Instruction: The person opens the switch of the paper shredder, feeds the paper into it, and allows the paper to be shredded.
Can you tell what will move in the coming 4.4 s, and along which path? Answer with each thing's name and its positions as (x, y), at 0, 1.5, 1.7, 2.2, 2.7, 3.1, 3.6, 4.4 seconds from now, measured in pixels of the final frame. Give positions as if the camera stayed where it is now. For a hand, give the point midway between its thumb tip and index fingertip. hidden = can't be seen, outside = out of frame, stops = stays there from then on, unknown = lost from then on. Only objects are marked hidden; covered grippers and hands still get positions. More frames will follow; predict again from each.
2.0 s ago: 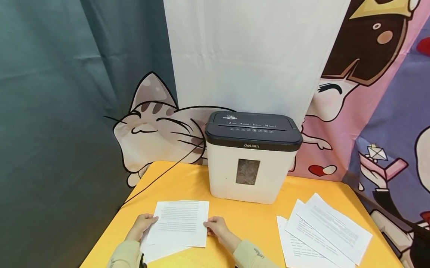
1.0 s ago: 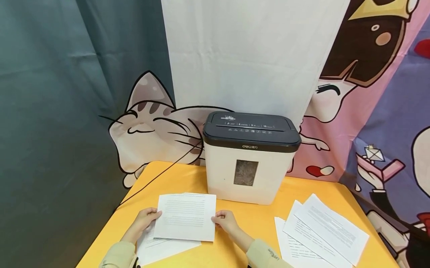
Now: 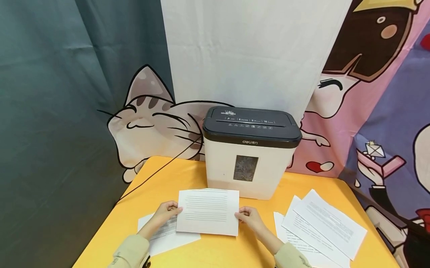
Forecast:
white printed paper sheet: (208, 211) (234, 202) (234, 201) (236, 196) (237, 187) (240, 181) (242, 170) (252, 133)
left hand: (180, 211) (202, 201) (202, 198) (203, 194) (203, 186) (205, 178) (205, 167) (212, 132)
right hand: (236, 216) (263, 210) (264, 209) (266, 204) (270, 195) (273, 189) (278, 179) (290, 146)

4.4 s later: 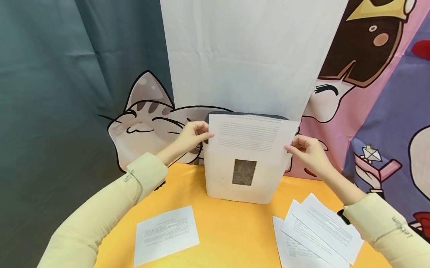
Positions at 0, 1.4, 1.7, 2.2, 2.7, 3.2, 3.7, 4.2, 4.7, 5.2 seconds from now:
white printed paper sheet: (250, 136) (251, 110) (252, 109) (254, 110) (254, 112) (251, 115) (250, 118) (250, 118) (250, 119) (250, 124)
left hand: (211, 135) (217, 107) (218, 105) (220, 107) (220, 111) (219, 116) (218, 120) stops
right hand: (288, 149) (285, 116) (286, 115) (288, 118) (287, 120) (284, 124) (283, 128) stops

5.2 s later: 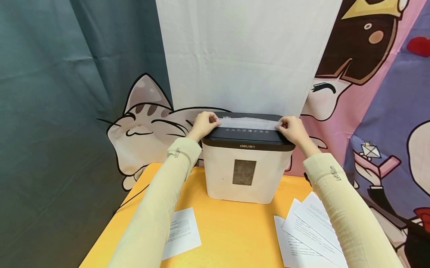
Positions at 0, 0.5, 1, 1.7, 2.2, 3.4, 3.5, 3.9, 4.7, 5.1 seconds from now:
left hand: (219, 122) (220, 123) (215, 122) (206, 133) (189, 152) (157, 209) (157, 211) (151, 217) (149, 230) (149, 238)
right hand: (278, 127) (276, 126) (273, 128) (266, 132) (253, 146) (227, 187) (223, 192) (209, 204) (205, 220) (205, 222)

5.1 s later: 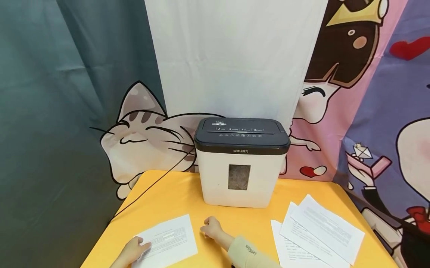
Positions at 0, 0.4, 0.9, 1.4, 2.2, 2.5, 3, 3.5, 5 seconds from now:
white printed paper sheet: (165, 242) (165, 242) (165, 241) (165, 240) (171, 234) (174, 233) (181, 229) (186, 225) (223, 198)
left hand: (144, 246) (147, 246) (151, 245) (150, 245) (141, 248) (142, 249) (151, 241) (156, 234) (190, 201)
right hand: (201, 228) (197, 231) (190, 236) (190, 236) (197, 229) (201, 229) (209, 227) (215, 232) (253, 208)

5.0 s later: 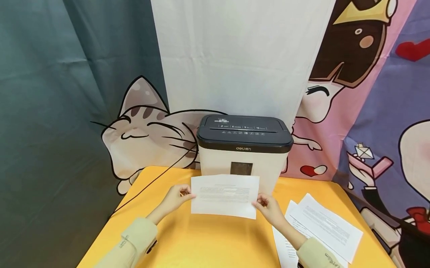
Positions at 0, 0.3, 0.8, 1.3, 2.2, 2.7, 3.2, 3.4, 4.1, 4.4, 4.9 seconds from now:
white printed paper sheet: (224, 196) (228, 186) (234, 172) (239, 154) (244, 121) (246, 109) (246, 112) (247, 113) (245, 116) (244, 118) (244, 119)
left hand: (192, 198) (194, 189) (198, 175) (201, 156) (206, 125) (210, 112) (212, 113) (213, 114) (213, 119) stops
right hand: (254, 206) (258, 197) (266, 183) (273, 166) (280, 131) (282, 117) (280, 120) (280, 121) (275, 126) stops

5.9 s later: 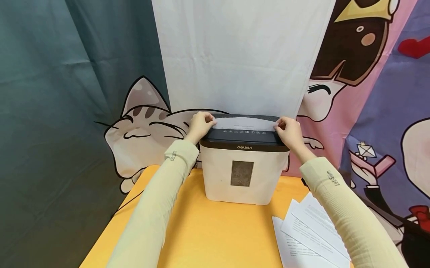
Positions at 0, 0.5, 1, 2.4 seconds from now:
left hand: (215, 121) (216, 123) (217, 125) (221, 157)
right hand: (276, 126) (275, 127) (276, 129) (301, 153)

